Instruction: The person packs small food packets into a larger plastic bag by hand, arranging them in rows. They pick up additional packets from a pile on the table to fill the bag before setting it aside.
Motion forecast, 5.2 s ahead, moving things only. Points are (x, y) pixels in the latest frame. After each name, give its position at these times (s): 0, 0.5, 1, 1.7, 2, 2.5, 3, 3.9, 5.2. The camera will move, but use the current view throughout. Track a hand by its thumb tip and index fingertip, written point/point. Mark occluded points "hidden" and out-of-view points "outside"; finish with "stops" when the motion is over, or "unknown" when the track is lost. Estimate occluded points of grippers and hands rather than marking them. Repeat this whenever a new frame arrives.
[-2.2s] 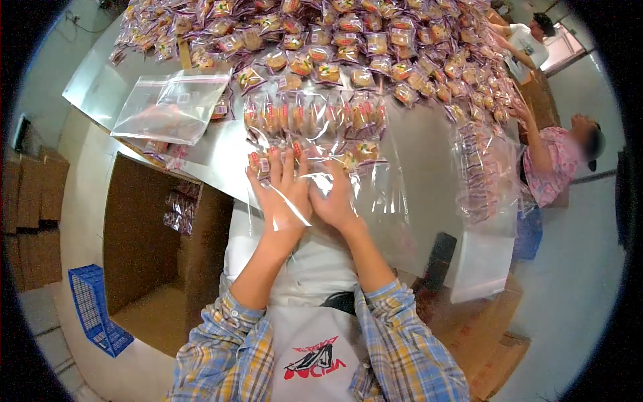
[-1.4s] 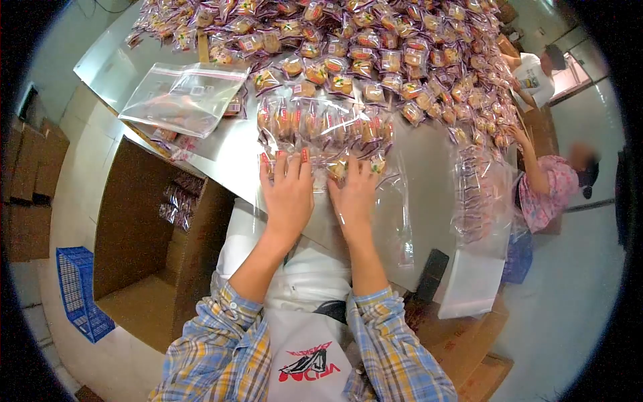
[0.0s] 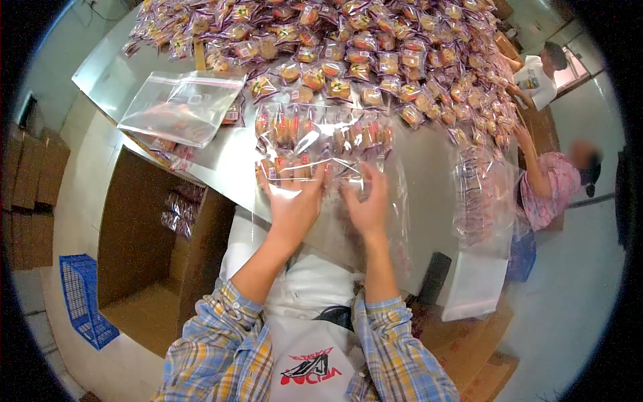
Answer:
purple-edged cake packet: (411, 116) (411, 116) (411, 116) (412, 114) (405, 102) (415, 166) (416, 183) (334, 247) (365, 181)
purple-edged cake packet: hidden hidden hidden hidden hidden (439, 124) (450, 160) (348, 244) (367, 189)
left hand: (321, 187)/(323, 164) (315, 187)/(320, 164) (334, 192)/(343, 170) (336, 190)/(338, 170) (335, 191)/(340, 169) (336, 191)/(340, 172) (335, 191)/(340, 168) (333, 189)/(337, 168) (347, 192)/(346, 172)
right hand: (351, 186)/(365, 164) (336, 187)/(349, 166) (335, 201)/(344, 175) (408, 98)/(429, 84) (398, 106)/(415, 99) (421, 148)/(438, 137) (434, 161)/(455, 150) (325, 257)/(342, 227) (363, 179)/(370, 171)

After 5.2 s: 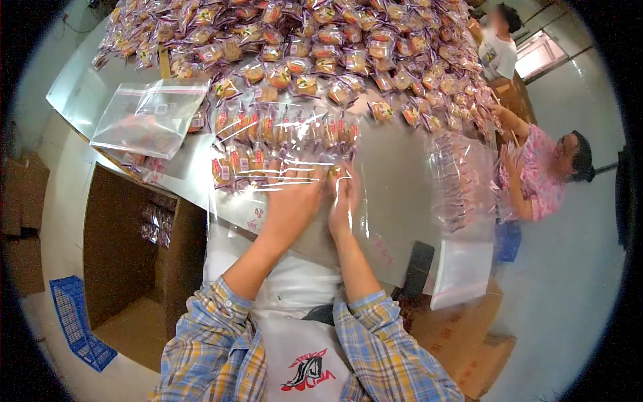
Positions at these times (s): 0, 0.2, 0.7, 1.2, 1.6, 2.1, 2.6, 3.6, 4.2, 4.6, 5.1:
purple-edged cake packet: (337, 177) (340, 179) (336, 188) (334, 192) (334, 178) (335, 172) (332, 171) hidden hidden hidden hidden
pair of purple-edged cake packets: (340, 94) (340, 94) (340, 94) (340, 94) (340, 94) (342, 93) (372, 98) (334, 220) (325, 213) (326, 218) (338, 208)
left hand: (318, 190)/(315, 169) (319, 191)/(316, 171) (316, 188)/(320, 167) (317, 190)/(315, 165) (323, 191)/(336, 172) (328, 190)/(331, 174) (322, 194)/(329, 174) (326, 191)/(330, 170) (323, 194)/(328, 168) (320, 198)/(324, 179) (326, 196)/(341, 177)
right hand: (335, 175)/(342, 166) (331, 179)/(345, 167) (319, 189)/(342, 169) (329, 190)/(341, 174) (323, 211)/(338, 181) (349, 93)/(368, 74) (376, 93)/(373, 83) (317, 241)/(349, 213) (310, 235)/(344, 206) (308, 232)/(341, 204) (327, 227)/(354, 193)

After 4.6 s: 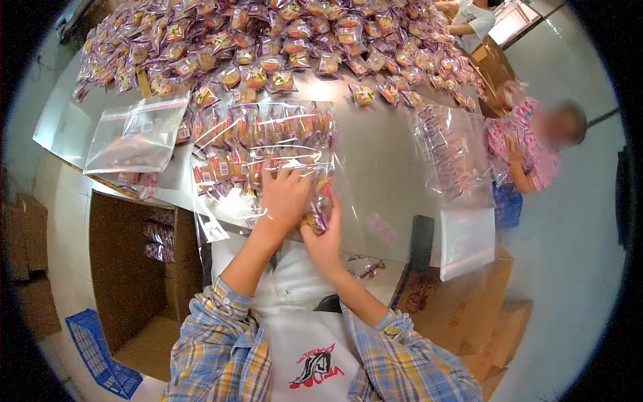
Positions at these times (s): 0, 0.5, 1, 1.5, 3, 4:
clear plastic bag with rows of snack packets: (268, 179) (269, 177) (270, 175) (268, 175) (254, 170) (252, 161)
pair of purple-edged cake packets: (320, 204) (330, 193) (334, 175) (333, 172) (311, 150) (302, 142)
left hand: (310, 185)/(311, 166) (316, 182)/(327, 161) (308, 177)/(311, 159) (303, 174)/(306, 154) (286, 162)/(282, 147) (253, 170)/(245, 147)
right hand: (303, 220)/(331, 187) (321, 212)/(342, 175) (319, 187)/(337, 168) (325, 177)/(340, 167) (298, 163)/(299, 143) (275, 164)/(272, 140)

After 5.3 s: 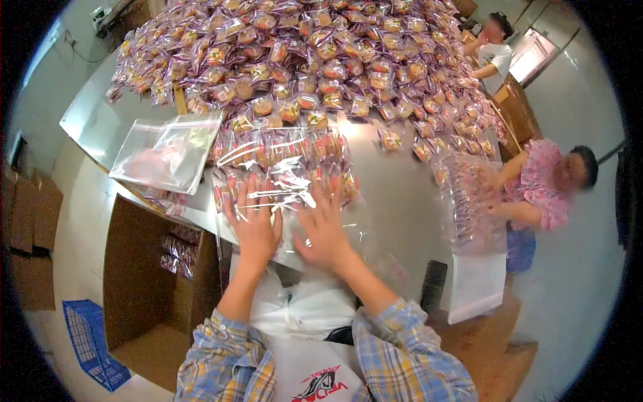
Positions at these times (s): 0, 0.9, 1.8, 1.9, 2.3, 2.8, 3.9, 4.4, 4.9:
purple-edged cake packet: hidden (333, 97) (322, 88) (316, 91) (296, 109) (299, 111) (325, 103) (391, 101) (409, 199)
purple-edged cake packet: hidden (308, 123) (308, 123) (308, 123) (294, 120) hidden (326, 112) (396, 115) (403, 234)
purple-edged cake packet: hidden hidden hidden hidden hidden hidden hidden (396, 106) (417, 219)
left hand: (275, 210)/(266, 187) (328, 257)/(328, 234) (268, 281)/(268, 273) (280, 280)/(274, 261) (286, 238)/(275, 215) (272, 226)/(259, 202) (297, 224)/(297, 205) (350, 256)/(355, 222) (327, 272)/(330, 255)
right hand: (298, 232)/(293, 207) (347, 102)/(337, 85) (324, 103)/(319, 75) (316, 104)/(313, 73) (293, 132)/(286, 101) (297, 136)/(292, 102) (319, 118)/(318, 87) (389, 109)/(406, 90) (420, 228)/(405, 206)

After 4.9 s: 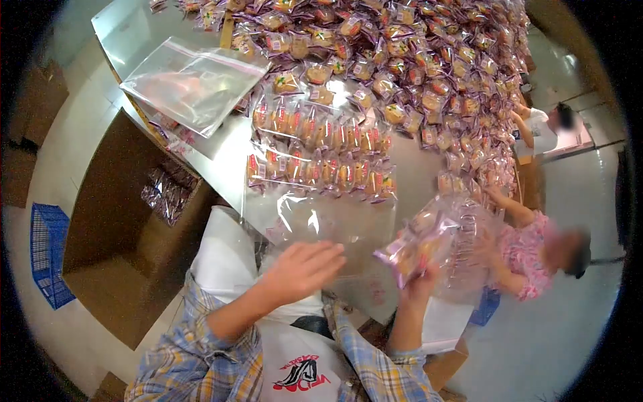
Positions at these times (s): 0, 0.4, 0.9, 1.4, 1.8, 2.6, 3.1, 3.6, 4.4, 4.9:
purple-edged cake packet: (427, 229) (310, 266) (355, 228) (331, 231) (310, 227) (307, 224) (326, 222) (339, 215) (339, 203) (339, 200)
purple-edged cake packet: (404, 257) (298, 293) (328, 242) (321, 250) (317, 238) (314, 237) (315, 242) stops
purple-edged cake packet: (426, 251) (311, 292) (356, 243) (342, 232) hidden hidden hidden hidden (332, 279) (332, 279)
left hand: (322, 271)/(333, 256) (252, 236)/(268, 202) (262, 256)/(276, 220) (253, 255)/(268, 217) (253, 250)/(253, 212) (291, 250)/(280, 220) (307, 215)/(321, 191) (318, 198)/(320, 183) stops
right hand: (427, 261)/(418, 233) (308, 282)/(318, 244) (346, 243)/(377, 220) (322, 253)/(332, 225) (305, 243)/(323, 215) (299, 241)/(315, 203) (311, 234)/(333, 209) (323, 221)/(350, 203) (340, 216)/(368, 201) (325, 216)/(355, 205)

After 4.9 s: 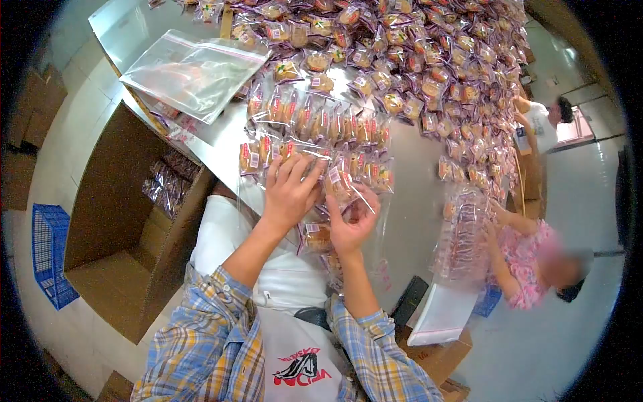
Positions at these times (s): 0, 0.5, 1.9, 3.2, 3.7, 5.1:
purple-edged cake packet: (342, 184) (345, 195) (336, 174) (339, 159) hidden hidden
left hand: (316, 186)/(321, 163) (315, 185)/(321, 160) (309, 173)/(307, 158) (317, 169)/(330, 147) (331, 167)/(347, 146) (291, 156)/(296, 128)
right hand: (327, 201)/(357, 189) (322, 206)/(351, 205) (319, 185)/(331, 159) (337, 176)/(350, 166) (347, 180)/(358, 153) (322, 168)/(331, 143)

